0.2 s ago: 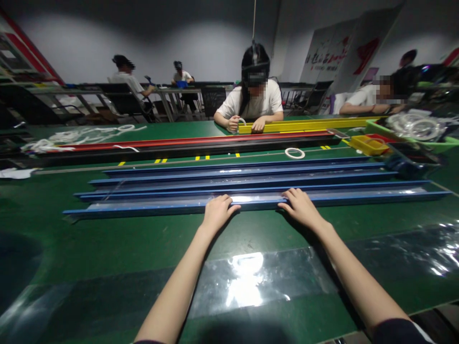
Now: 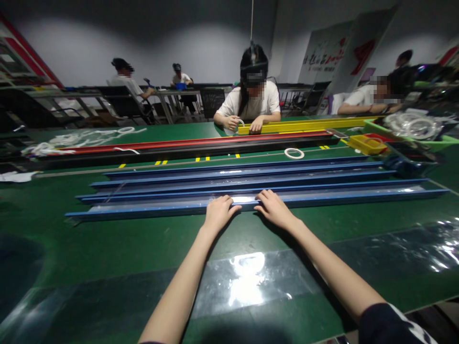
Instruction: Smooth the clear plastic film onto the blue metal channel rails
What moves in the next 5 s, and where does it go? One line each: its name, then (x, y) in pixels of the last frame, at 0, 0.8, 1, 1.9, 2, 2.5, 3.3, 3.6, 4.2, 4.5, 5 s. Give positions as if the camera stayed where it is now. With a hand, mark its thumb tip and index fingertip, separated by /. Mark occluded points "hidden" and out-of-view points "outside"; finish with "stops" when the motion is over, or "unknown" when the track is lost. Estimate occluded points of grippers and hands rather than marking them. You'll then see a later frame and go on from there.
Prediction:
blue metal channel rail: (276, 201) (297, 199) (306, 198) (306, 197) (306, 197) (306, 197) (307, 197) (308, 196) (317, 198) (330, 197) (342, 196)
clear plastic film strip: (278, 199) (299, 197) (308, 196) (308, 195) (308, 195) (308, 195) (309, 195) (310, 194) (319, 196) (332, 195) (344, 195)
right hand: (256, 207)/(256, 201) (272, 204)/(270, 204) (281, 203)/(278, 203) (282, 203)/(279, 203) unknown

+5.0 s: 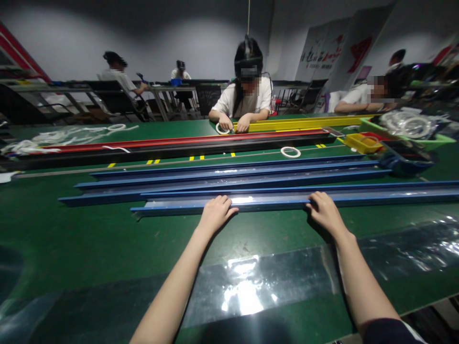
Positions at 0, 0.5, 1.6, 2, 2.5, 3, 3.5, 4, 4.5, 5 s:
blue metal channel rail: (338, 197) (336, 199) (343, 202) (345, 204) (346, 204) (355, 204) (360, 203) (350, 203) (295, 204) (271, 202)
clear plastic film strip: (340, 196) (338, 198) (345, 201) (347, 203) (348, 203) (357, 203) (363, 202) (352, 202) (297, 202) (272, 200)
left hand: (238, 209)/(229, 208) (238, 209)/(229, 208) (207, 212)/(203, 203) (209, 216)/(206, 206) (214, 218)/(210, 209) (214, 218)/(210, 209) (257, 215)/(249, 190) (241, 215)/(232, 195) (183, 218)/(180, 199) (179, 214)/(178, 196)
right hand: (309, 204)/(307, 203) (283, 206)/(283, 202) (249, 209)/(245, 209) (254, 212)/(250, 212) (261, 213)/(257, 213) (269, 211)/(268, 211) (289, 212)/(284, 205) (284, 211)/(280, 199) (273, 210)/(273, 191) (260, 207)/(263, 189)

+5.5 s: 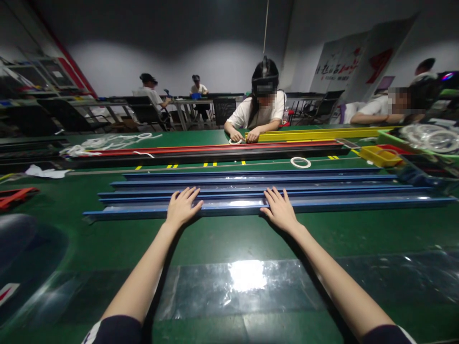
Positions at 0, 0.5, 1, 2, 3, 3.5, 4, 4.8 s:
blue metal channel rail: (273, 204) (269, 202) (267, 201) (261, 199) stops
clear plastic film strip: (274, 203) (271, 200) (269, 199) (263, 198) (261, 194) stops
left hand: (201, 202)/(200, 190) (200, 198)/(198, 189) (196, 197)/(198, 188) (179, 196)/(181, 188) (183, 195)/(183, 186) (211, 178)/(210, 169) (221, 175)/(215, 169) (222, 175)/(216, 167)
right hand: (261, 208)/(264, 193) (258, 205)/(261, 190) (257, 204)/(260, 188) (245, 201)/(243, 188) (244, 200)/(244, 186) (250, 176)/(250, 170) (245, 175)/(250, 168) (245, 174)/(253, 168)

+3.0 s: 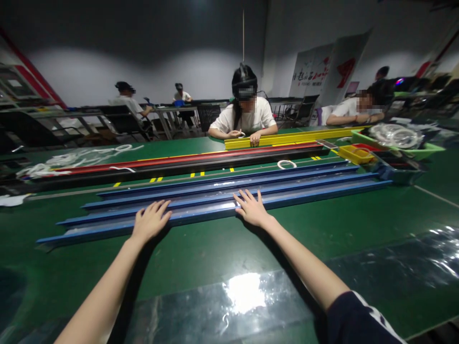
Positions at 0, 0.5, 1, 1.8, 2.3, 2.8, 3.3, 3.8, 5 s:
blue metal channel rail: (245, 183) (245, 183) (244, 182) (243, 179) (243, 172) (256, 206) (267, 229) (270, 232) (247, 217)
left hand: (170, 211)/(170, 202) (200, 190)/(198, 180) (210, 186)/(204, 179) (211, 185)/(204, 177) (209, 183)/(197, 167) (227, 218)/(211, 196) (231, 241)/(215, 220) (236, 244)/(222, 225) (208, 229)/(198, 213)
right hand: (236, 210)/(234, 196) (239, 185)/(239, 178) (235, 183)/(239, 175) (234, 183)/(242, 175) (240, 180)/(245, 165) (263, 206)/(266, 187) (268, 229)/(271, 209) (270, 236)/(275, 219) (240, 224)/(249, 209)

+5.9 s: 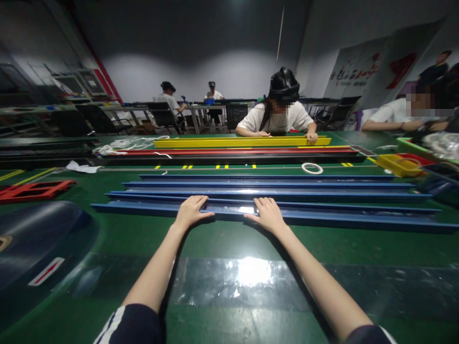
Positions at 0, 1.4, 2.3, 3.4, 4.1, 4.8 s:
blue metal channel rail: (251, 211) (206, 213) (203, 212) stops
clear plastic film strip: (199, 281) (199, 281) (199, 281) (209, 206) (206, 211) (205, 211)
left hand: (213, 213)/(209, 199) (230, 244)/(229, 236) (218, 247)/(213, 244) (187, 193)/(186, 186) (229, 215)/(230, 202) (195, 209)/(197, 199)
right hand: (246, 215)/(253, 201) (257, 222)/(257, 218) (283, 249)/(279, 252) (276, 203)/(275, 203) (259, 215)/(259, 207) (303, 224)/(302, 207)

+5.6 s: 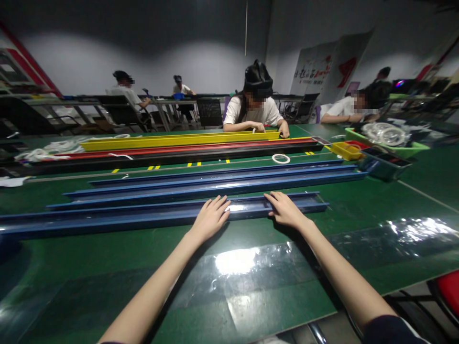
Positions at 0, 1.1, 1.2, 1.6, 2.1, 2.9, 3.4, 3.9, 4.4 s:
blue metal channel rail: (171, 215) (171, 212) (172, 212) (170, 213) (177, 212) (180, 210) (185, 210) stops
clear plastic film strip: (175, 212) (179, 209) (180, 209) (180, 209) (190, 210) (201, 207) (195, 208) stops
left hand: (229, 212)/(231, 201) (245, 214)/(243, 203) (248, 211)/(244, 203) (286, 214)/(282, 199) (286, 212)/(290, 205) (286, 213)/(286, 204) (281, 209)/(281, 203) (282, 208)/(279, 206) (282, 207)/(278, 208)
right hand: (272, 211)/(265, 195) (305, 201)/(300, 193) (317, 198)/(310, 191) (316, 205)/(307, 193) (314, 209)/(308, 196) (318, 209)/(312, 199) (322, 205)/(314, 201) stops

